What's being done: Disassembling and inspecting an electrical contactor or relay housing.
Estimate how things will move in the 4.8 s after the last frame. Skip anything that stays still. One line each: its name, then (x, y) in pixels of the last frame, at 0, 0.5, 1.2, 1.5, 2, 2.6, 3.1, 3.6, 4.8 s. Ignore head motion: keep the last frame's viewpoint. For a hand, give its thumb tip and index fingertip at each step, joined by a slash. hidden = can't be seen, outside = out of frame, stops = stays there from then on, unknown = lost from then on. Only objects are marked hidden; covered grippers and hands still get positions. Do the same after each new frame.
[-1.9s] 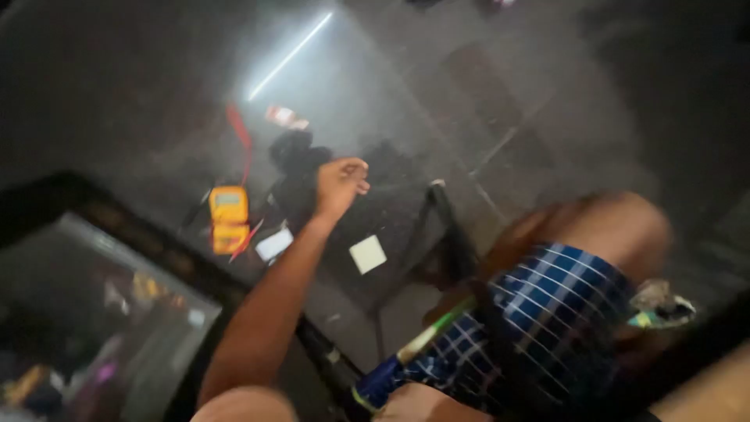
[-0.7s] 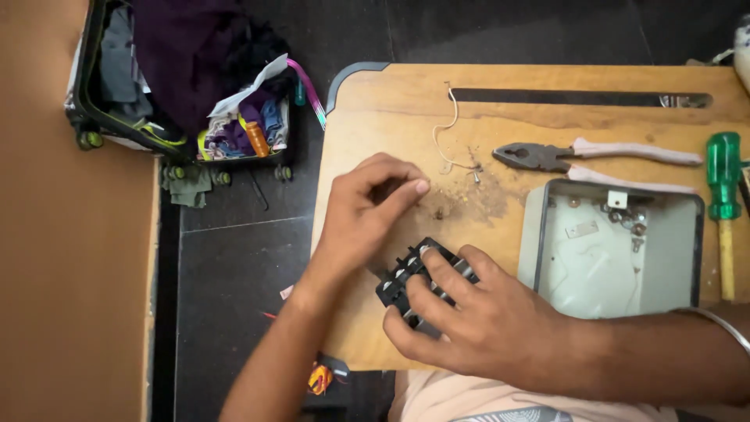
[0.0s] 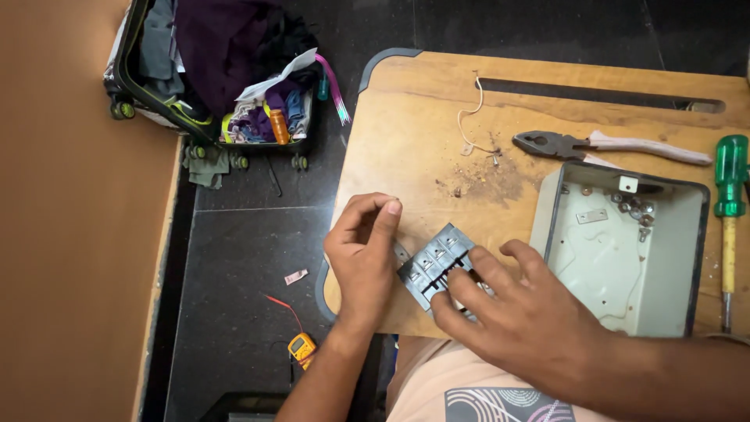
black contactor body: (441, 267) (437, 274) (458, 294) (458, 294) (458, 294) (458, 294) (458, 294) (450, 292) (458, 302)
grey metal base plate: hidden (464, 322) (477, 333) (477, 333) (477, 333) (477, 333) (477, 333) (471, 335) (482, 346)
small silver screw: hidden hidden hidden (451, 231) (461, 252) (476, 222) (477, 180) hidden (474, 200)
left hand: (395, 206)/(396, 205) (407, 218)/(406, 215) (463, 239)/(466, 226) (446, 238)/(446, 219) (468, 274)/(449, 249) (469, 242)/(475, 216) (446, 221)/(454, 181) (472, 391)/(407, 279) (463, 355)/(405, 270)
right hand: (472, 321)/(441, 292) (473, 336)/(455, 275) (485, 244)/(481, 227) (491, 255)/(492, 234) (489, 271)/(478, 247) (487, 237)/(488, 206) (476, 188)/(475, 163) (502, 218)/(485, 203) (502, 213)/(490, 188)

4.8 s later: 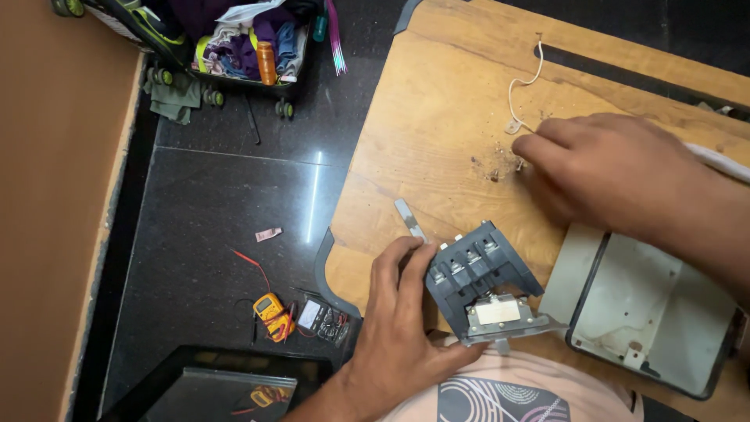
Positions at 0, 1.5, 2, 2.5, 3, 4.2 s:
black contactor body: (480, 279) (521, 325) (527, 320) (527, 313) (510, 289) (506, 247)
grey metal base plate: (510, 332) hidden (532, 384) (535, 381) (530, 363) (517, 317)
left hand: (481, 337)/(428, 241) (464, 313)/(495, 360) (482, 330)/(504, 320) (492, 333)/(505, 296) (494, 352)/(475, 235) (500, 312)/(497, 202)
right hand: (539, 185)/(530, 154) (564, 364)/(578, 325) (569, 359)/(582, 325) (564, 348)/(578, 297) (530, 367)/(548, 228) (561, 319)/(482, 220)

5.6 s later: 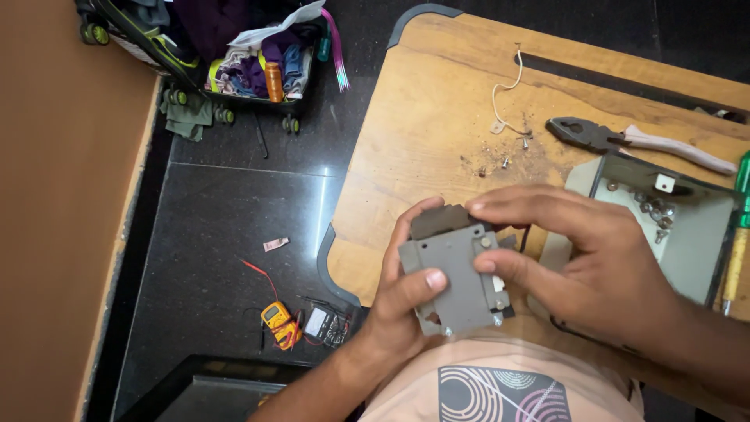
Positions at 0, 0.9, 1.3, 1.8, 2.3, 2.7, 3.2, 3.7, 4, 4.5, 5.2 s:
black contactor body: (451, 225) (461, 97) (466, 92) (443, 86) (455, 94) (464, 97) (470, 94) stops
grey metal base plate: (459, 279) (473, 93) (476, 88) (452, 81) (466, 90) (472, 92) (479, 89) stops
left hand: (438, 274)/(442, 204) (465, 69)/(476, 65) (463, 68)/(465, 58) (435, 53)/(455, 52) (451, 64)/(465, 64) (461, 68)/(469, 74) (465, 64)/(468, 73) (469, 64)/(473, 74) (475, 64)/(477, 78) stops
right hand: (486, 267)/(481, 219) (543, 101)/(557, 73) (523, 107)/(547, 93) (521, 95)/(518, 81) (511, 108)/(530, 90) (523, 111)/(542, 88) (555, 104)/(542, 82) (537, 110)/(546, 91) (540, 111)/(546, 92) (536, 111)/(545, 93) (565, 108)/(541, 109)

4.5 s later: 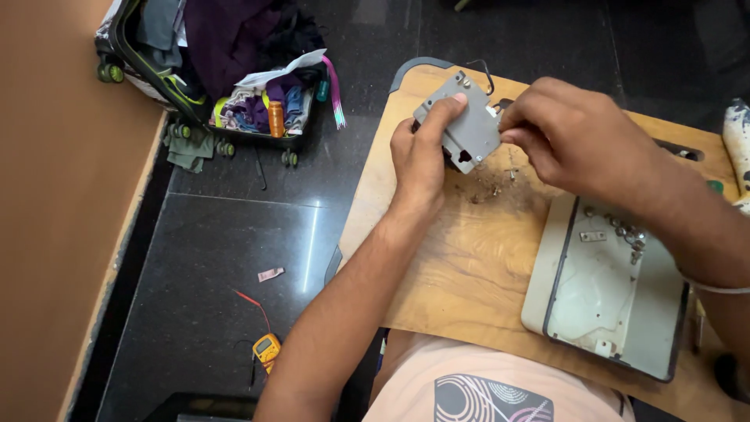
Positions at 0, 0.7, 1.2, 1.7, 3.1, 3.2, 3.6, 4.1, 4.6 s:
black contactor body: (454, 125) (450, 128) (436, 110) (439, 115) (438, 121) stops
grey metal base plate: (462, 121) (458, 123) (447, 105) (448, 110) (450, 113) (450, 112) (448, 115) (449, 115) (454, 115)
small silver screw: hidden hidden hidden (487, 232) hidden hidden hidden (468, 153) hidden
left hand: (453, 101)/(457, 113) (451, 100)/(457, 110) (435, 88)/(439, 98) (436, 89)/(437, 98) (443, 93)/(447, 107) (444, 93)/(448, 109) (445, 95)/(450, 110) (446, 95)/(450, 111) (452, 97)/(455, 112)
right hand: (504, 137)/(510, 123) (527, 136)/(508, 135) (506, 269)/(494, 255) (482, 287)/(475, 277) (465, 157)/(478, 148) (467, 153)/(482, 147) (482, 163)/(470, 144) (475, 162)/(479, 148) (488, 166)/(476, 147)

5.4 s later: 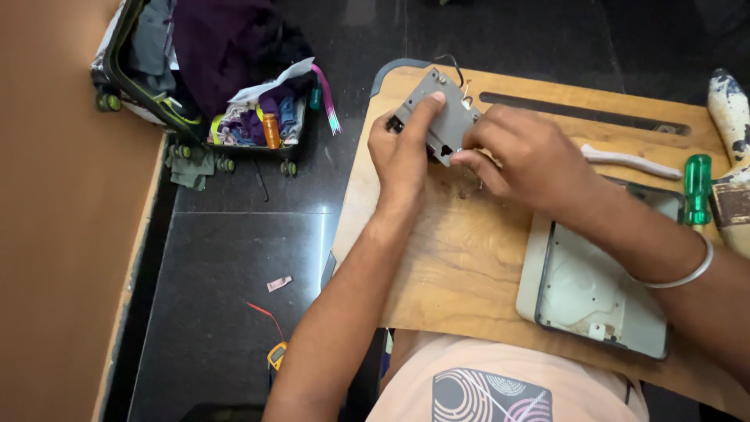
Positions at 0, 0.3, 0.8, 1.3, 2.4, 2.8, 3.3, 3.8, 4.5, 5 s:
black contactor body: (428, 122) (425, 121) (425, 119) (427, 121) (429, 120) (444, 119) stops
grey metal base plate: (438, 115) (435, 113) (435, 111) (439, 114) (448, 101) (461, 83) (460, 90) (485, 54) (490, 62) (478, 92)
small silver screw: hidden hidden (457, 150) hidden hidden (505, 181) stops
left hand: (432, 97)/(435, 108) (431, 95)/(434, 109) (432, 95)/(435, 105) (430, 97)/(430, 103) (397, 97)/(426, 96) (443, 109)/(417, 86) (443, 109)/(413, 95) (441, 109)/(412, 95) (439, 106)/(412, 95) (433, 106)/(421, 90)
right hand: (457, 164)/(470, 145) (472, 157)/(456, 144) (467, 159)/(466, 143) (513, 183)/(513, 175) (460, 154)/(471, 86) (480, 125)/(478, 71) (479, 122)/(472, 85) (493, 77)/(501, 97) (513, 67)/(501, 72) (511, 92)/(501, 95)

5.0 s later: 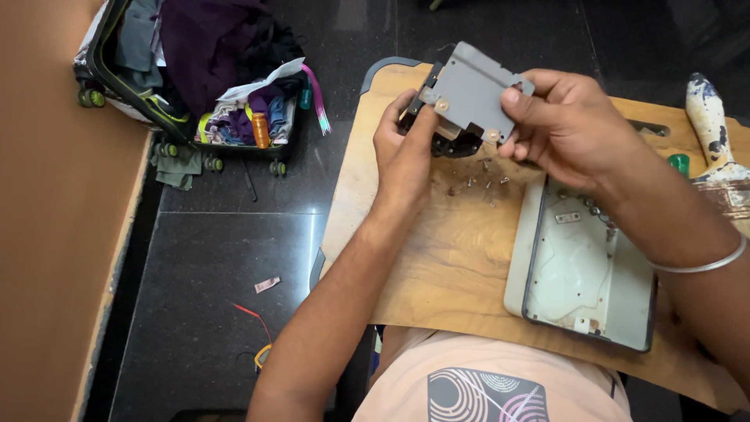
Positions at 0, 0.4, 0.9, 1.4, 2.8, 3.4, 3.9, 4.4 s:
black contactor body: (445, 122) (435, 114) (437, 102) (440, 104) stops
grey metal base plate: (478, 93) (471, 110) (481, 94) (481, 100) (481, 104) (479, 111) (474, 118) (488, 125)
left hand: (433, 106)/(420, 90) (442, 108)/(421, 81) (458, 113)/(420, 73) (461, 116)/(421, 72) (419, 118)/(428, 75) (426, 121)/(428, 72) (422, 122)/(430, 74) (468, 133)/(414, 57)
right hand: (510, 93)/(500, 96) (500, 105)/(507, 86) (509, 95)/(528, 82) (505, 102)/(528, 89) (502, 113)/(525, 90) (496, 119)/(524, 94) (491, 128)/(508, 108) (497, 138)/(502, 129)

